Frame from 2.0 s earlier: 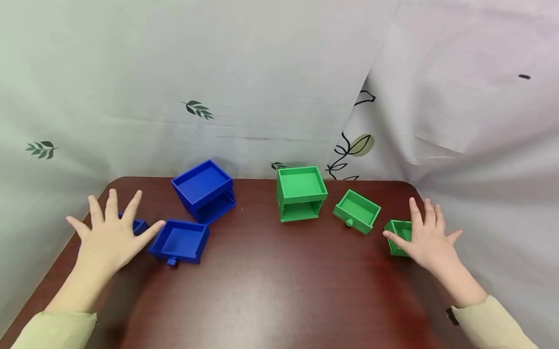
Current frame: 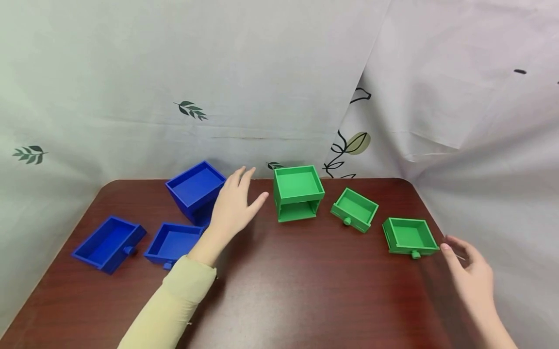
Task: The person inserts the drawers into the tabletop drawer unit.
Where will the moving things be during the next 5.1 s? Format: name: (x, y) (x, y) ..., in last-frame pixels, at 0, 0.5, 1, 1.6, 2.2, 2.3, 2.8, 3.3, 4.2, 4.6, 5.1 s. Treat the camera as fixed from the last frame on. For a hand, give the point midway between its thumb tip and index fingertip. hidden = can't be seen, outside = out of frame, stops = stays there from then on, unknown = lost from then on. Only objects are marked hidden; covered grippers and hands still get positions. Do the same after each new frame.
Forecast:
green drawer with knob: (410, 237) (410, 237) (410, 237) (410, 237) (407, 233) (407, 233) (410, 230) (409, 220) (366, 214) (345, 215) (324, 221)
left hand: (256, 180) (271, 178) (276, 178) stops
right hand: (445, 242) (436, 252) (430, 258) (425, 258) (416, 254) (416, 253) (418, 250) (417, 243) (372, 236) (351, 237) (329, 242)

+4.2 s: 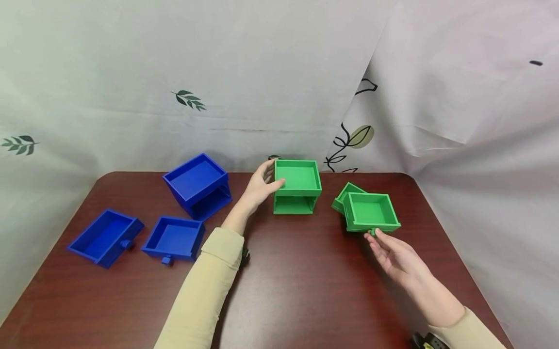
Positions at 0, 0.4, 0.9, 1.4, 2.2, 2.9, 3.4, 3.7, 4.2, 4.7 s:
green drawer with knob: (371, 212) (349, 213) (327, 219) (309, 222) (300, 217) (298, 214) (299, 214) (299, 211) (297, 203) (297, 199)
right hand: (375, 233) (353, 234) (331, 238) (312, 242) (300, 238) (298, 234) (299, 233) (297, 228) (293, 211) (293, 203)

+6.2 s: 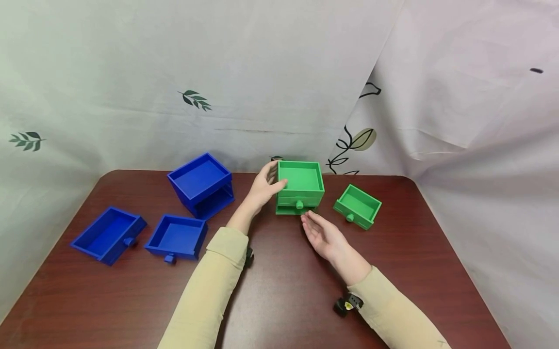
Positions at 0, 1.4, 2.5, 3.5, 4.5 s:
green drawer with knob: (357, 207) (357, 207) (357, 207) (355, 207) (326, 231)
right hand: (307, 215) (345, 220) (350, 214) (351, 219) (324, 251)

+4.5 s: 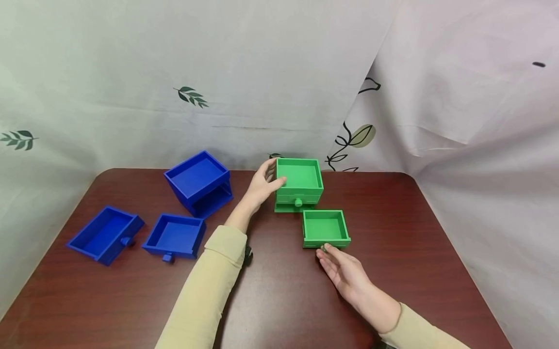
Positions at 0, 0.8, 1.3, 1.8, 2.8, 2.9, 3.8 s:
green drawer with knob: (326, 229) (303, 226) (300, 223) (300, 223) (298, 217) (298, 216) (297, 208)
right hand: (323, 249) (299, 247) (294, 241) (293, 241) (292, 229) (294, 226) (293, 210)

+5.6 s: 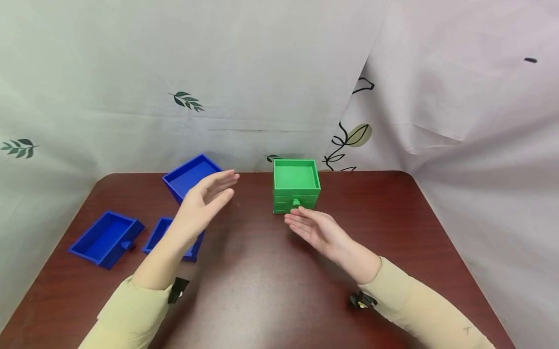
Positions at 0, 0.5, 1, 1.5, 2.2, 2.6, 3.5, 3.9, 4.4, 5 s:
blue drawer unit: (190, 176) (190, 176) (190, 176) (190, 176) (190, 176) (190, 176) (192, 184) (193, 185) (196, 186) (203, 189)
left hand: (228, 180) (171, 207) (141, 232) (128, 252) (136, 267) (144, 269) (156, 269) (161, 267) (163, 265) (166, 267)
right hand: (291, 211) (271, 204) (254, 188) (243, 175) (225, 162) (216, 160) (200, 156) (196, 159) (200, 161) (211, 165)

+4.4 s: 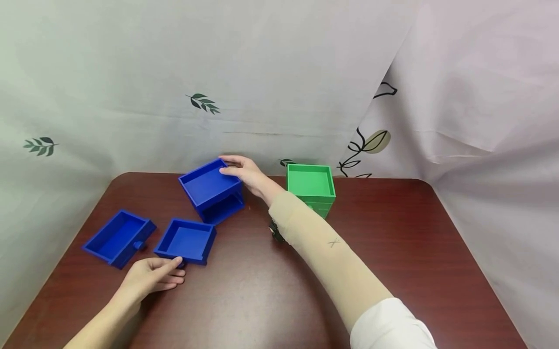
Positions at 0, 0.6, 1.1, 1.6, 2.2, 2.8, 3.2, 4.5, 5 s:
blue drawer unit: (211, 191) (219, 194) (224, 193) (228, 193) stops
blue drawer with knob: (185, 241) (186, 244) (192, 246) (202, 242) (211, 236) (217, 232) (220, 229) (227, 221) (228, 215)
left hand: (174, 267) (177, 270) (179, 269) (193, 266) (203, 260) (211, 255) (214, 252) (222, 242) (223, 231)
right hand: (213, 163) (224, 167) (235, 170) (242, 172) stops

